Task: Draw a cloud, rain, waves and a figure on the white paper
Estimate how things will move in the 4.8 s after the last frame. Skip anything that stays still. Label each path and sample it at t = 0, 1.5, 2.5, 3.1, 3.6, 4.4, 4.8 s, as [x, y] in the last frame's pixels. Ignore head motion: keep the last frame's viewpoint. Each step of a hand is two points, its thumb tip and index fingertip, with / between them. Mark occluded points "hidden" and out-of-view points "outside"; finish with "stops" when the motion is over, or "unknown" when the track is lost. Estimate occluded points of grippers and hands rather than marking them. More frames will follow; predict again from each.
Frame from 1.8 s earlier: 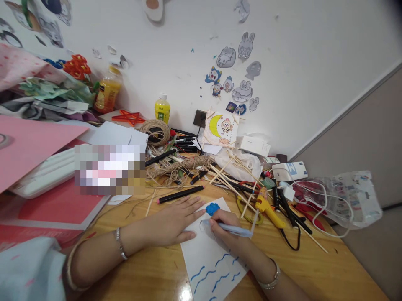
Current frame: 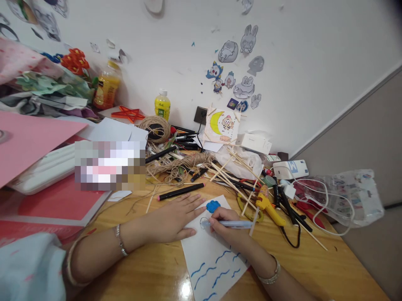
right hand: [208, 219]/[212, 228] [213, 218]/[218, 229] [216, 218]/[221, 228] [217, 217]/[221, 226] stops

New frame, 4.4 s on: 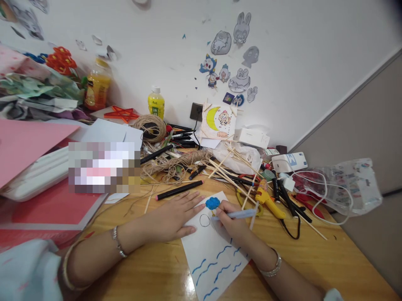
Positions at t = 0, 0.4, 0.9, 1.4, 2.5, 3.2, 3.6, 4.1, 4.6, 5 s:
light blue pen: [234, 216] [234, 216] [234, 216] [247, 210] [231, 210] stops
white drawing paper: [214, 246] [214, 246] [214, 246] [210, 235] [220, 242] stops
left hand: [197, 232]/[208, 206] [196, 232]/[206, 206] [196, 231]/[206, 206] [190, 220]/[198, 198] [193, 244]/[204, 224] stops
right hand: [217, 210]/[221, 221] [217, 211]/[222, 221] [217, 212]/[223, 222] [230, 194]/[229, 197] [214, 203]/[222, 217] [213, 206]/[219, 219] stops

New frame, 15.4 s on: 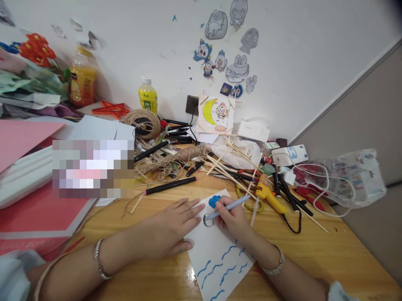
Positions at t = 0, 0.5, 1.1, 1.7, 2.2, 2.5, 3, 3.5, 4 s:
light blue pen: [228, 208] [229, 207] [228, 208] [229, 208] [229, 207] [246, 202] [276, 189] [276, 182] [270, 184]
white drawing paper: [219, 245] [219, 245] [219, 245] [219, 245] [219, 245] [218, 242] [214, 232] stops
left hand: [192, 244]/[203, 224] [192, 244]/[203, 225] [191, 244]/[203, 224] [192, 244]/[203, 224] [192, 244]/[203, 225] [188, 236]/[202, 213] [174, 192]/[183, 196] [177, 191]/[179, 197] [174, 193]/[184, 197]
right hand: [212, 201]/[218, 214] [213, 201]/[218, 213] [213, 201]/[219, 213] [214, 201]/[219, 214] [214, 201]/[220, 214] [234, 192]/[232, 204] [266, 176]/[259, 183] [269, 170]/[263, 177] [263, 174]/[257, 180]

